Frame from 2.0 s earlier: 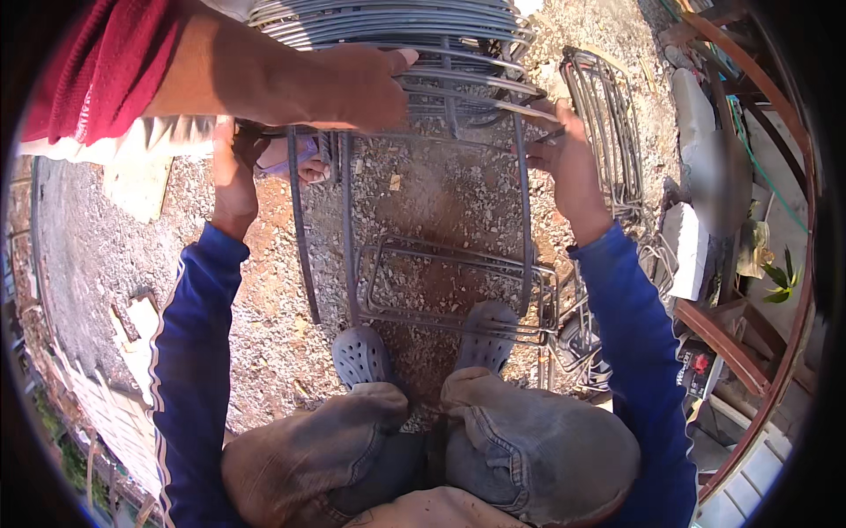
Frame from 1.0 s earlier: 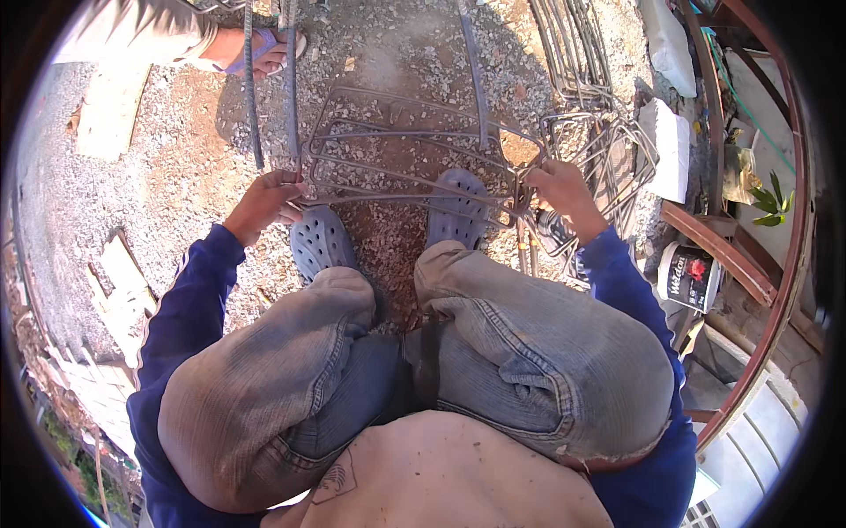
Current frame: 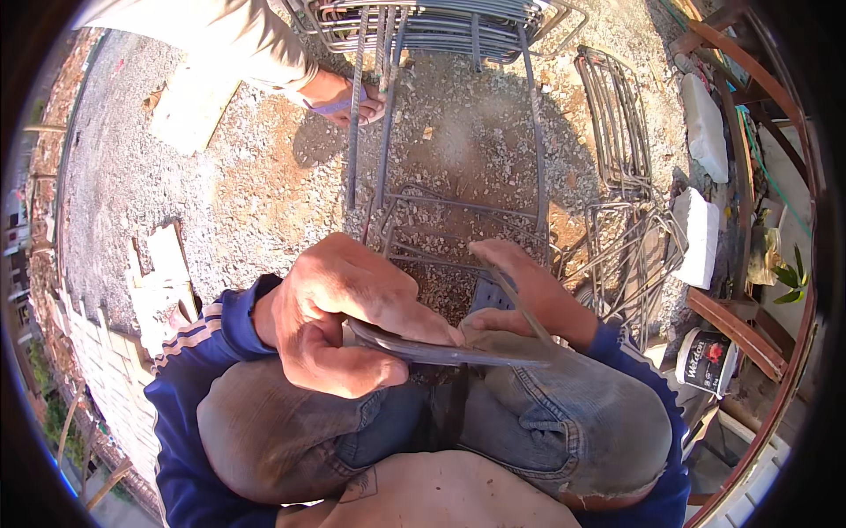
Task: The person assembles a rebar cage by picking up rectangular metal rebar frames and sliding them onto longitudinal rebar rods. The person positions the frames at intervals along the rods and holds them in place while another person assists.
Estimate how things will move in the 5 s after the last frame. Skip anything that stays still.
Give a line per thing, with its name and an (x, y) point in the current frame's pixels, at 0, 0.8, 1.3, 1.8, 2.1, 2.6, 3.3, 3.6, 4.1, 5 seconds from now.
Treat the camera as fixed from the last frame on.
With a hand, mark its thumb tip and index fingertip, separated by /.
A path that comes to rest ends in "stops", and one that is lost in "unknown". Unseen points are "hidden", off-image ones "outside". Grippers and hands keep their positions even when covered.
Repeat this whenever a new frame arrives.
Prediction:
rectangular rebar frame: (443, 317) (432, 305) (667, 356) (757, 239) (479, 180) (436, 177) hidden hidden hidden hidden
rectangular rebar frame: (463, 235) (463, 235) (463, 235) (463, 235) (463, 235) (463, 235) (463, 235) (456, 233) (438, 254) (446, 130)
left hand: (383, 371)/(433, 333) (203, 299)/(233, 252) (370, 362)/(412, 358) (516, 382)/(568, 370) (393, 277)/(394, 217) (348, 153)/(346, 148) (340, 210)/(338, 202) (357, 241)/(359, 238) (323, 238)/(332, 217) (350, 225)/(351, 199)
right hand: (480, 308)/(483, 262) (583, 279)/(598, 245) (695, 316)/(717, 290) unknown

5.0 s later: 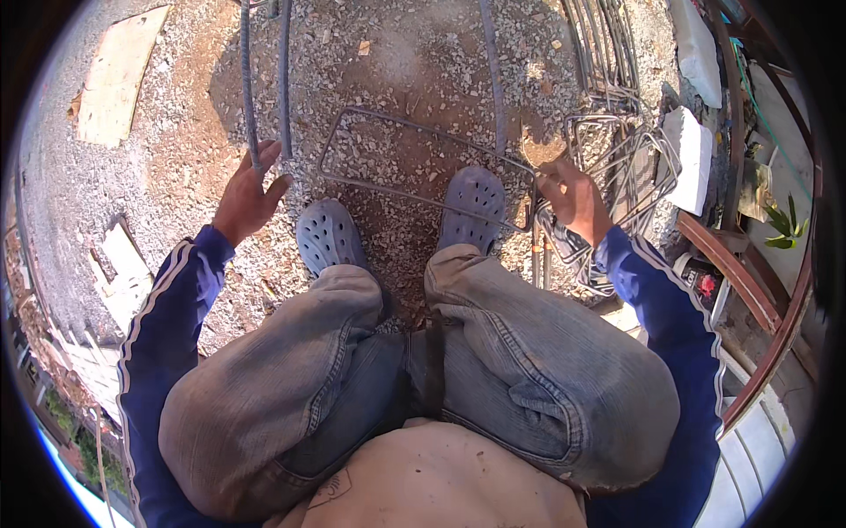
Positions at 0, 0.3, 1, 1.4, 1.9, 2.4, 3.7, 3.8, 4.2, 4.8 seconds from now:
rectangular rebar frame: (364, 36) outside outside outside hidden hidden hidden hidden hidden hidden
rectangular rebar frame: (426, 169) (429, 168) (365, 22) outside hidden hidden hidden hidden hidden hidden
rectangular rebar frame: hidden hidden hidden hidden hidden (600, 205) (699, 172) (734, 184) (808, 215) hidden
rectangular rebar frame: hidden hidden hidden hidden hidden hidden (668, 130) (691, 123) (776, 119) (691, 222)
left hand: (286, 172)/(283, 142) (331, 185)/(330, 164) (223, 76)/(233, 61) (239, 3)/outside outside (191, 87)/(189, 82) (309, 48)/outside (362, 48)/outside (660, 10)/outside (700, 156)/(677, 151)
right hand: (549, 182)/(543, 169) (529, 186)/(543, 171) (544, 29)/(545, 24) outside outside (621, 145)/(618, 156) (684, 240)/(666, 231) (694, 266)/(677, 253) (680, 387)/(674, 369) unknown

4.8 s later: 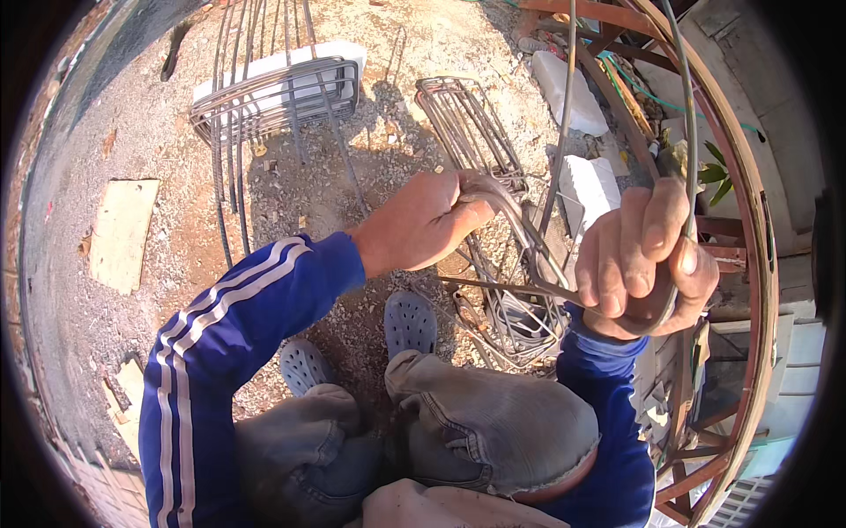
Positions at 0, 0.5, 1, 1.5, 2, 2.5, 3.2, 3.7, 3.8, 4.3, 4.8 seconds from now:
rectangular rebar frame: (621, 145) (567, 202) (555, 209) (472, 252) (451, 253) (398, 275) (400, 282) (449, 278) (442, 279) (423, 288) (451, 198)
rectangular rebar frame: (516, 251) (485, 249) (470, 274) (384, 295) (347, 381) hidden hidden (234, 318) (230, 317) (202, 344) (307, 302)
left hand: (486, 205)/(483, 212) (457, 228)/(457, 235) (465, 280)/(458, 317) (446, 319)/(410, 370) (448, 329)/(411, 392) (397, 360)/(374, 392) (395, 389)/(375, 389) (190, 239)/(218, 258) (168, 246)/(192, 258) (109, 286)/(121, 279) (193, 278)/(199, 275)
right hand: (696, 250)/(654, 252) (570, 175)/(559, 176) (505, 189)/(498, 186) (450, 224)/(431, 231) (474, 245)/(442, 262) (434, 296)/(421, 275) (414, 296)/(416, 283) (459, 287)/(467, 281) (456, 286)/(465, 279) (445, 294)/(453, 287) (495, 209)/(497, 220)

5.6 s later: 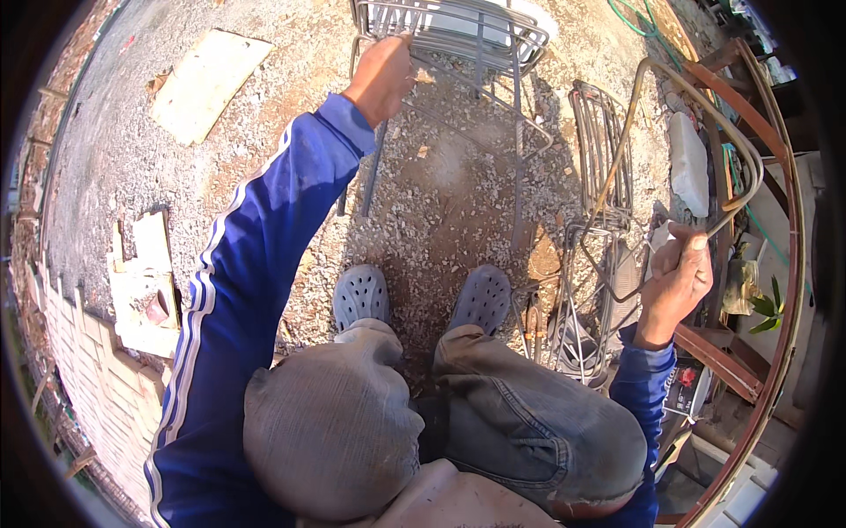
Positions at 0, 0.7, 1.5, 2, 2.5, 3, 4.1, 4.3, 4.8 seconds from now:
rectangular rebar frame: (674, 178) (465, 231) (460, 85) (443, 76) hidden hidden hidden hidden hidden
rectangular rebar frame: hidden hidden (549, 287) (549, 287) (559, 300) (684, 280) (379, 222) (437, 193) (353, 121)
left hand: (419, 45)/(413, 43) (387, 187)/(371, 196) (416, 75)/(411, 72) (360, 29)/(355, 23) (292, 61)/(276, 48) (510, 260)/(511, 199) (403, 287)/(416, 301) (363, 225)/(370, 251) (393, 272)/(417, 211)
right hand: (704, 242)/(674, 230) (509, 305)/(507, 307) (528, 113)/(528, 105) (521, 58)/(526, 63) (564, 275)/(565, 287) (699, 308)/(651, 311) (394, 146)/(390, 146) (532, 187)/(503, 197) (422, 312)/(419, 272)

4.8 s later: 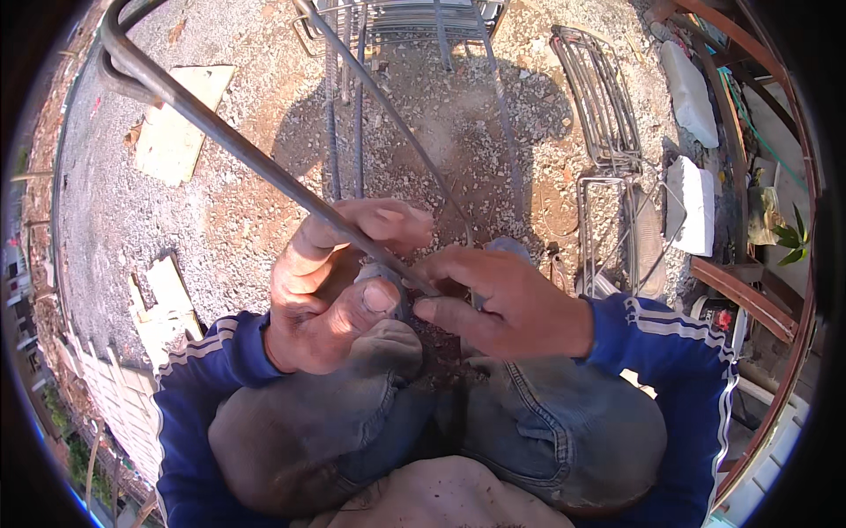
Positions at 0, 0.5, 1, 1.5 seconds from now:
rectangular rebar frame: (291, 145) (395, 176) (605, 122) hidden
left hand: (374, 298)/(385, 225) (377, 136)/(410, 154) (412, 182)/(425, 168) (442, 359)/(449, 329)
right hand: (427, 318)/(418, 274) (479, 177)/(479, 170) (602, 120)/(608, 114) (576, 292)/(595, 282)

